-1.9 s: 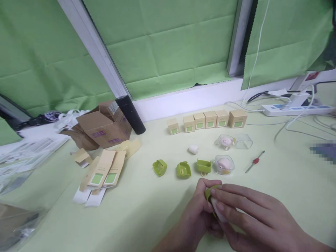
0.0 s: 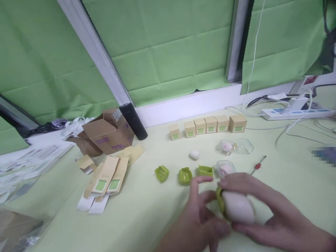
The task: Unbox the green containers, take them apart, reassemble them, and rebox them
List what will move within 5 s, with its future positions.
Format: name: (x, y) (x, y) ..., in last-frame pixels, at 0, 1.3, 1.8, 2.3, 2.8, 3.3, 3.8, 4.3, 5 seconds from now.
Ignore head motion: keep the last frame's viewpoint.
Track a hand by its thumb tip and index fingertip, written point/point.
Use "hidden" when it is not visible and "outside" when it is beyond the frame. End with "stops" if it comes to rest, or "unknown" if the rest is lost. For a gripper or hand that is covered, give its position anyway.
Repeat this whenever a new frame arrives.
large green lid: (222, 202) (232, 204) (229, 219) (227, 219) (230, 219) stops
large clear container base: hidden (220, 218) (220, 226) (219, 227) (226, 232) stops
medium green lid: (205, 172) (205, 172) (205, 172) (205, 172) (205, 172) (204, 171) (199, 161) (214, 164) (217, 170)
medium pink egg-shaped insert: (226, 169) (226, 169) (226, 169) (226, 169) (226, 169) (225, 170) (234, 151) (238, 159) (236, 173)
right hand: (236, 214)/(226, 185) (236, 220)/(217, 190) (233, 231)/(207, 203) (232, 239)/(208, 204) (229, 168)/(224, 171) (234, 174)/(226, 168) (234, 157)/(236, 151) (240, 170)/(236, 153) (238, 183)/(237, 167)

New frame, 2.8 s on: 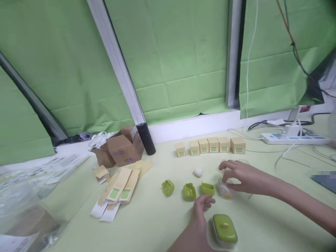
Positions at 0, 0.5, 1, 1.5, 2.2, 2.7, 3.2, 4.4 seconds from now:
medium green lid: (207, 188) (207, 186) (203, 176) (215, 179) (217, 184) (218, 199) (217, 198) (219, 194)
medium pink egg-shaped insert: (225, 189) (225, 186) (231, 168) (232, 174) (230, 184) (227, 193) (226, 196) (219, 198)
left hand: outside/(208, 197) (218, 193)/(210, 185) (211, 183)/(209, 181) (208, 177)/(210, 170) (217, 183)/(223, 177) (213, 181)/(225, 189) (214, 183)/(225, 190) (230, 195)/(224, 195)
right hand: (228, 183)/(224, 186) (233, 190)/(226, 184) (231, 173)/(233, 168) (233, 183)/(229, 168) (232, 194)/(229, 178) (231, 201)/(222, 188) (229, 204)/(218, 191) (237, 205)/(232, 204)

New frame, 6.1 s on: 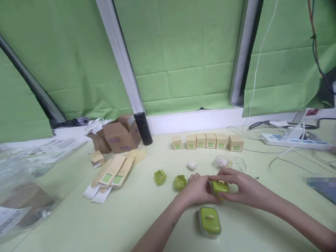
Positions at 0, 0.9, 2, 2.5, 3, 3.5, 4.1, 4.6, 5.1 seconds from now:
small green lid: (180, 183) (180, 183) (181, 185) (182, 184) (195, 175) (185, 176) (187, 192) (191, 200) (189, 202)
small pink egg-shaped insert: (223, 162) hidden hidden (230, 155) (218, 170) (214, 182) (192, 186) (196, 195) (194, 200)
left hand: (224, 207)/(215, 195) (181, 177)/(186, 163) (178, 193)/(186, 181) (178, 181)/(181, 167) (195, 187)/(190, 166) (181, 174)/(186, 169) (186, 180)/(196, 185) (190, 187)/(198, 196) (190, 196)/(192, 203)
right hand: (221, 193)/(209, 181) (216, 170)/(212, 159) (213, 174)/(215, 170) (232, 148)/(223, 151) (219, 177)/(214, 166) (211, 190)/(209, 173) (198, 195)/(186, 184) (202, 202)/(184, 191) (199, 202)/(185, 199)

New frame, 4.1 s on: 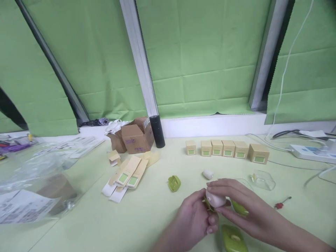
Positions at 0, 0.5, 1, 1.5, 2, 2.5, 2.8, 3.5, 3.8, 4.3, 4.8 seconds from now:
small green lid: (208, 203) (213, 212) (211, 214) (211, 204) (214, 209) (213, 208) (211, 207) (248, 177) (246, 175) (244, 181) (243, 183)
small pink egg-shaped insert: (216, 197) (221, 209) (219, 214) (212, 206) (215, 213) (214, 210) (213, 209) hidden hidden hidden hidden
left hand: (206, 189)/(218, 196) (212, 197)/(222, 209) (211, 208)/(215, 216) (209, 197)/(216, 202) (220, 205)/(218, 204) (222, 206)/(220, 205) (218, 201)/(219, 204) (250, 194)/(232, 166) (248, 195)/(230, 161) (230, 173)/(216, 153) (182, 191)/(178, 178)
right hand: (221, 208)/(209, 194) (226, 216)/(206, 202) (223, 216)/(208, 210) (220, 212)/(208, 190) (232, 215)/(223, 216) (230, 215)/(226, 218) (231, 218)/(221, 207) (255, 185)/(237, 172) (249, 187)/(233, 174) (248, 196)/(234, 180) (206, 178)/(204, 170)

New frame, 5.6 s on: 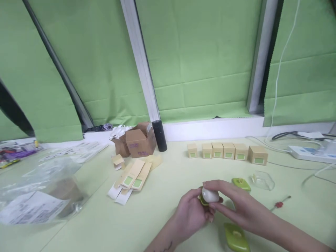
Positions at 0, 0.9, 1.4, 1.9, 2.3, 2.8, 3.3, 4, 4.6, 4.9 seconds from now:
smallest green lid: (205, 200) (209, 208) (209, 212) (211, 215) (211, 213) (212, 211) (214, 216) (233, 180) (297, 156) (244, 152)
white egg-shaped insert: (211, 195) (214, 201) (214, 209) (216, 213) (213, 211) (209, 208) (214, 214) (224, 179) (286, 155) (238, 153)
smallest clear container base: (262, 181) (262, 181) (262, 181) (262, 181) (262, 181) (262, 181) (262, 181) (262, 181) (263, 168) (210, 176)
left hand: (204, 189)/(214, 193) (206, 199)/(215, 198) (207, 204)/(213, 211) (209, 208)/(213, 210) (207, 206)/(210, 211) (210, 195)/(212, 201) (223, 214)/(219, 215) (198, 184)/(211, 193) (272, 172)/(270, 166) (212, 165)/(212, 170)
right hand: (214, 205)/(204, 189) (219, 211)/(205, 195) (217, 213)/(204, 205) (219, 215)/(207, 209) (211, 218)/(203, 209) (219, 213)/(208, 200) (229, 215)/(220, 214) (229, 187)/(224, 173) (292, 154)/(286, 148) (244, 158)/(236, 146)

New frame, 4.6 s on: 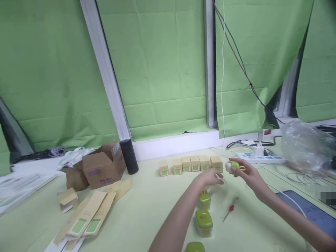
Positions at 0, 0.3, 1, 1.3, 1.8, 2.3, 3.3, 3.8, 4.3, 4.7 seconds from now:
smallest green lid: (235, 167) (201, 169) (166, 213) (164, 213) (167, 214) (169, 212) (195, 155) (188, 149) hidden hidden
white egg-shaped insert: (229, 167) (197, 170) hidden hidden hidden hidden hidden hidden hidden hidden
smallest clear container base: (219, 179) (179, 197) (170, 219) (168, 219) (168, 222) (168, 219) (192, 159) (185, 150) hidden hidden
tan carton with green label: (86, 213) (86, 213) (86, 213) (86, 213) (86, 213) (84, 218) (177, 169) (183, 176) (185, 179) (184, 182)
left hand: (224, 182)/(223, 177) (179, 185)/(180, 190) (177, 232)/(169, 209) (177, 234)/(169, 212) (179, 235)/(164, 206) (96, 219)/(77, 204) (174, 159)/(177, 156) (187, 182)/(179, 161) (184, 173)/(181, 166) (182, 173)/(186, 174)
right hand: (231, 166)/(229, 160) (199, 176)/(196, 163) (170, 221)/(157, 212) (166, 221)/(159, 209) (171, 227)/(163, 212) (174, 220)/(165, 204) (192, 156)/(191, 150) (187, 151)/(186, 145) (187, 161)/(185, 166) (184, 164)/(180, 172)

